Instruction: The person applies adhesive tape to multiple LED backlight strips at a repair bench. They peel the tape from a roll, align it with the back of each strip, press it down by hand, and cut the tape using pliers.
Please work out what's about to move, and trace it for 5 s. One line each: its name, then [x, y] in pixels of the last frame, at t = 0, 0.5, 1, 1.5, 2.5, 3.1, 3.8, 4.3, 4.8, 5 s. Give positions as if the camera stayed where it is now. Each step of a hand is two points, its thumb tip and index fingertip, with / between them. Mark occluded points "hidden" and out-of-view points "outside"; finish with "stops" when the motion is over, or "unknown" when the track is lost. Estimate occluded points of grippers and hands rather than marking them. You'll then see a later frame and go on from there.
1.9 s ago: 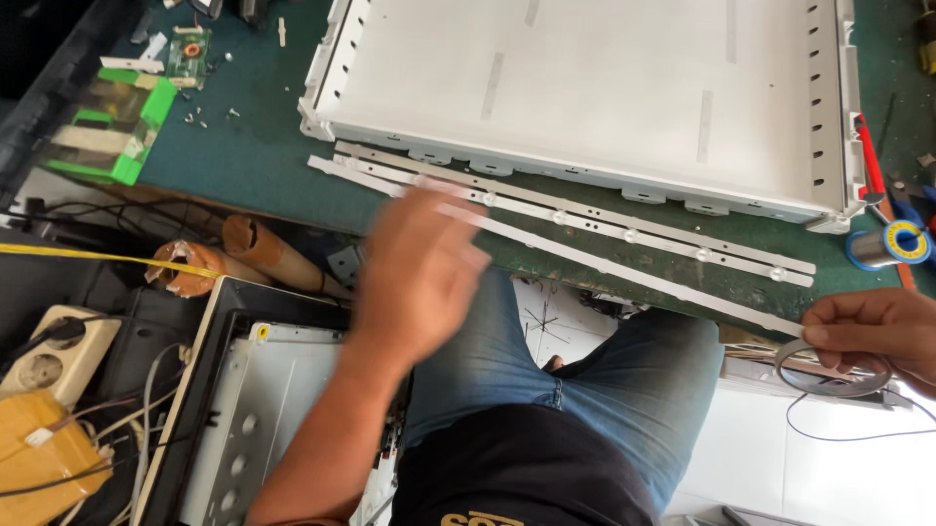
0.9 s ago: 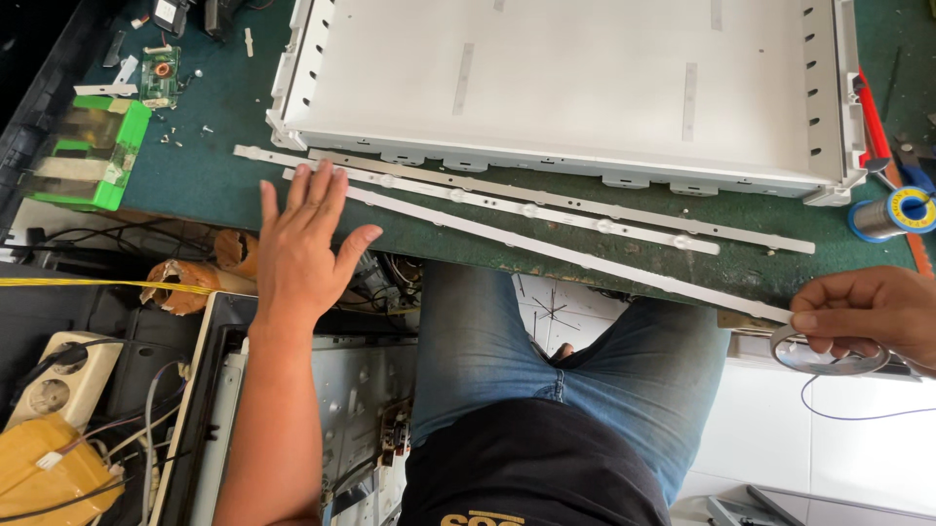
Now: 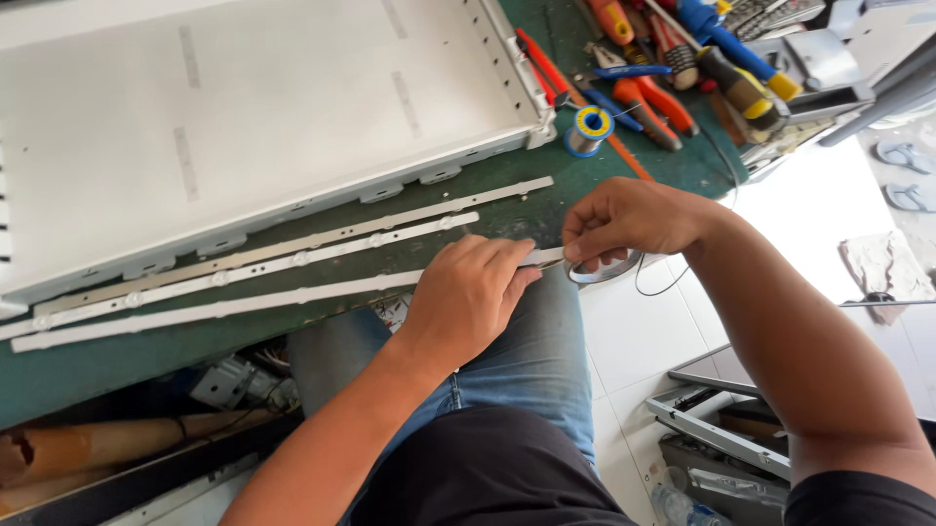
white LED backlight strip: [295, 297] [715, 303] [558, 368] [488, 346] [384, 350] [383, 370] [383, 398] [486, 357] [497, 367] [500, 366]
roll of white adhesive tape: [603, 266] [786, 269] [697, 251] [570, 213] [432, 153] [434, 144] [466, 154] [583, 206] stops
red utility knife: [541, 64] [541, 64] [541, 64] [541, 64] [625, 37] [508, 190] [660, 180] [597, 180] [602, 172] [601, 165]
left hand: [536, 283]/[533, 251] [707, 322]/[686, 321] [644, 285]/[639, 271] [558, 247]/[553, 254] [431, 213]/[441, 211] [458, 211]/[459, 206] [470, 220]/[471, 222] [525, 285]/[522, 278] [535, 298]/[534, 292] [547, 311]/[545, 307]
right hand: [573, 269]/[577, 272] [734, 314]/[737, 311] [677, 239]/[638, 234] [554, 201]/[514, 180] [621, 68]/[602, 9] [532, 226]/[521, 199] [580, 219]/[619, 144] [575, 170]/[570, 151] [572, 185]/[560, 163] [580, 152]/[572, 148]

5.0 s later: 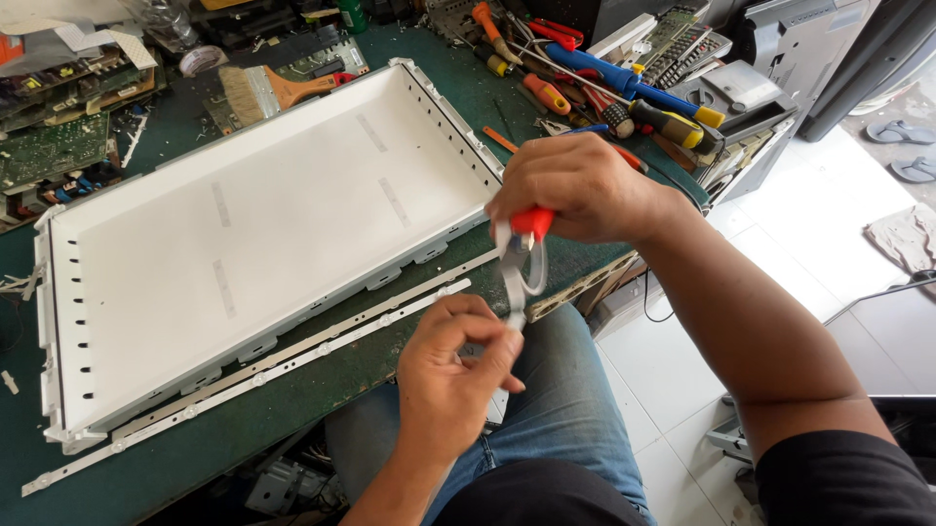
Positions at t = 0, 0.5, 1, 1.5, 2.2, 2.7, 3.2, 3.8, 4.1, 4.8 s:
white LED backlight strip: [494, 409] [461, 481] [563, 352] [461, 476] [106, 457] [135, 445] [194, 415] [150, 287] [144, 188] [271, 206]
roll of white adhesive tape: [524, 260] [562, 225] [550, 244] [604, 223] [635, 316] hidden hidden [661, 312] [690, 341] [689, 370]
red utility knife: [531, 225] [581, 175] [567, 192] [629, 174] [650, 276] hidden hidden [677, 289] [711, 306] [707, 329]
left hand: [526, 352]/[524, 349] [525, 349]/[515, 287] [562, 366]/[566, 293] [522, 338]/[528, 341] outside outside [101, 333]/[115, 297] outside outside [151, 204]/[149, 209]
right hand: [512, 218]/[507, 217] [556, 203]/[552, 182] [541, 219]/[539, 205] [583, 201]/[596, 190] [616, 306]/[622, 288] unknown

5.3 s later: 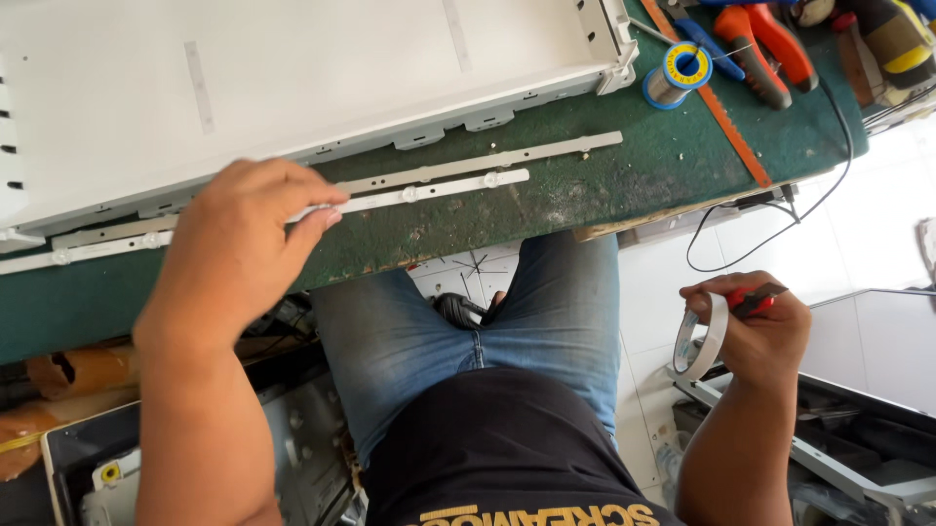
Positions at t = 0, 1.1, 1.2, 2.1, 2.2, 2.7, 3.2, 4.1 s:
white LED backlight strip: [249, 224] [326, 237] [353, 229] [381, 216] stops
roll of white adhesive tape: [699, 336] [692, 334] [689, 327] [486, 269] [501, 285] [496, 314] [485, 302] [487, 302]
red utility knife: [752, 301] [747, 301] [744, 297] [769, 113] [764, 88] [719, 112] stops
left hand: [335, 220]/[345, 198] [385, 223]/[412, 214] [427, 229]/[442, 211] [448, 297]/[458, 269] [456, 301]/[472, 269] [463, 313]/[479, 291] [472, 329]/[476, 309] [470, 326]/[478, 308]
right hand: [692, 306]/[709, 298] [689, 305]/[705, 296] [692, 300]/[706, 293] [791, 108]/[773, 93] [784, 67]/[787, 49] [537, 321]/[514, 309] [493, 347]/[496, 335] [487, 345]/[488, 334]

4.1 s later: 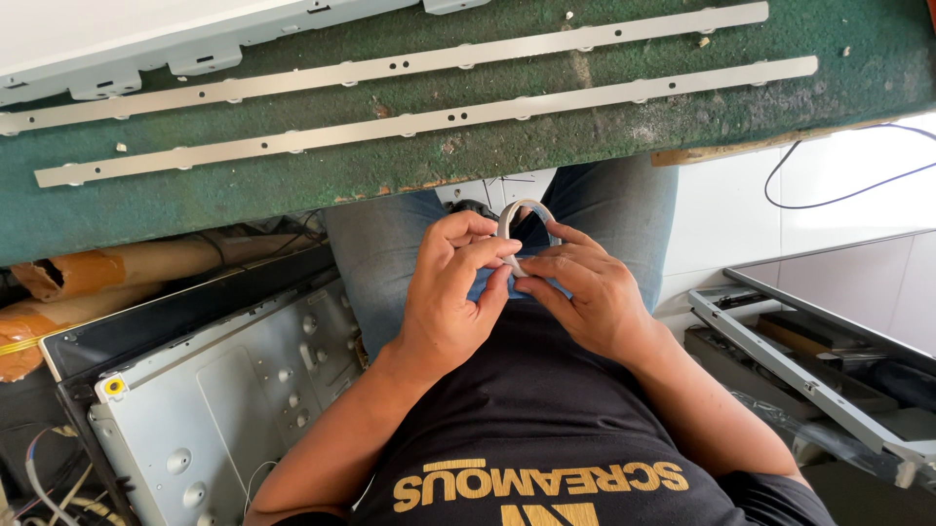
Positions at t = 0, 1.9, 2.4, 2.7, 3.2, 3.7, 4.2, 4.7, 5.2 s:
white LED backlight strip: [424, 121] hidden [483, 272] [435, 247] [423, 252] [419, 251] [411, 257] [417, 246] [455, 233]
roll of white adhesive tape: [528, 238] [640, 495] [543, 314] [503, 312] [489, 300] [482, 301] [482, 301] [470, 292] [503, 287]
right hand: [521, 287]/[524, 274] outside [547, 286]/[542, 286] [486, 275]/[484, 280] [453, 272]/[457, 276] [442, 267]/[448, 274] [446, 274]/[452, 280] [436, 265]/[434, 264] [477, 270]/[480, 242]

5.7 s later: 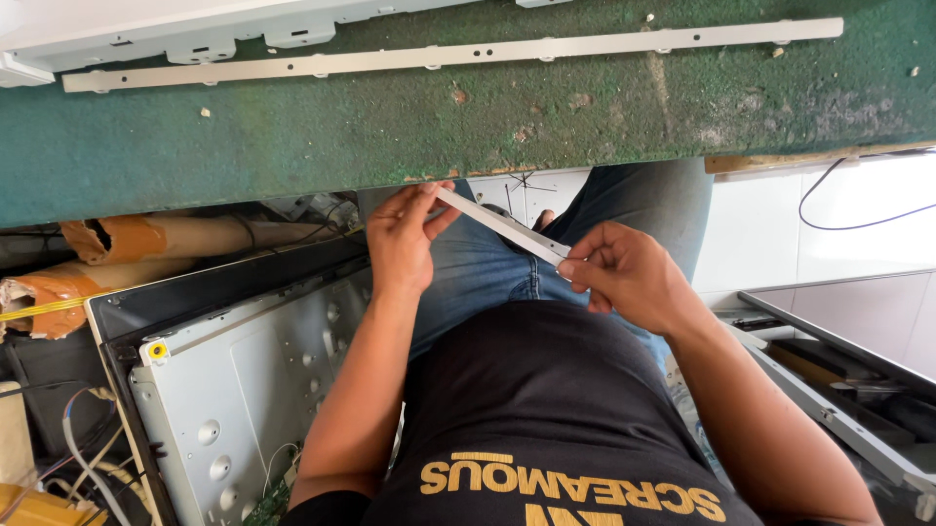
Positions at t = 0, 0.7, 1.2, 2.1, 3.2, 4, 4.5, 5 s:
white LED backlight strip: [526, 234] [565, 245] [578, 247] stops
roll of white adhesive tape: [592, 273] hidden hidden hidden hidden [786, 335] [782, 333] [779, 331]
left hand: [439, 191]/[441, 185] [399, 196]/[404, 197] [393, 196]/[397, 198] [389, 192]/[388, 196] [388, 191]/[387, 192] stops
right hand: [570, 278]/[573, 268] [634, 291]/[645, 295] [684, 307]/[700, 316] [737, 324]/[743, 329] [774, 332]/[778, 330] [789, 340]/[784, 343] stops

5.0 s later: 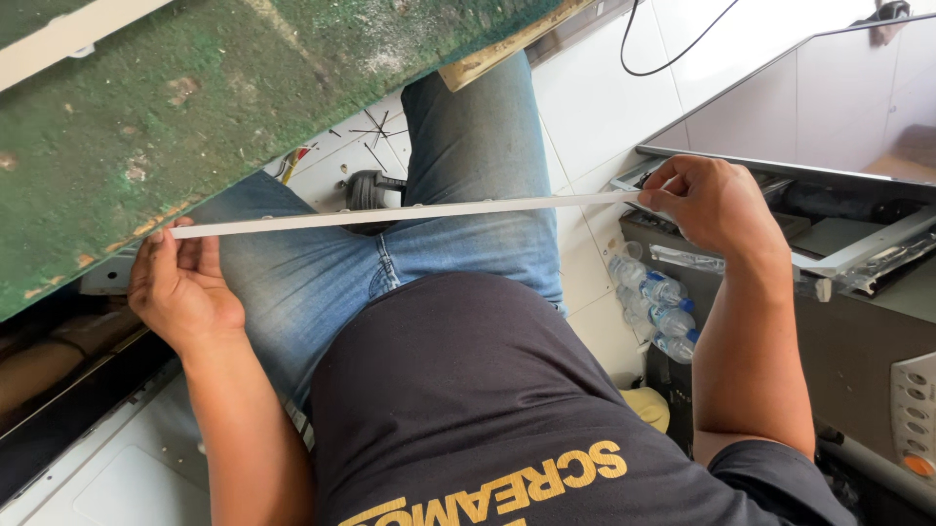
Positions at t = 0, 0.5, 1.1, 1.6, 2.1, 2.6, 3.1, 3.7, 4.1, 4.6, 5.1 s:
white LED backlight strip: [409, 212] [410, 209] [410, 208] [411, 210] [409, 214] [404, 213] [404, 222] [419, 225] [417, 232] [405, 227] [397, 230]
roll of white adhesive tape: [643, 197] [643, 197] [643, 197] [642, 196] [644, 199] [639, 202] [639, 193] [645, 177] [639, 176] [640, 160] hidden
left hand: [164, 239]/[166, 234] [163, 238]/[168, 235] [164, 238]/[170, 234] [164, 239]/[169, 235] [167, 240]/[170, 237] [176, 243]/[176, 247] [176, 269]/[163, 259] [449, 226]/[421, 237] [344, 265]/[335, 225] [306, 243]/[285, 212] [649, 197]/[642, 166]
right hand: [649, 205]/[651, 209] [648, 202]/[649, 208] [644, 202]/[648, 207] [640, 200]/[647, 205] [637, 204]/[641, 206] [627, 201]/[629, 201] [637, 189]/[634, 191] [648, 173]/[644, 173] [641, 172]/[640, 172] [643, 161]/[642, 163] [656, 196]/[665, 175]

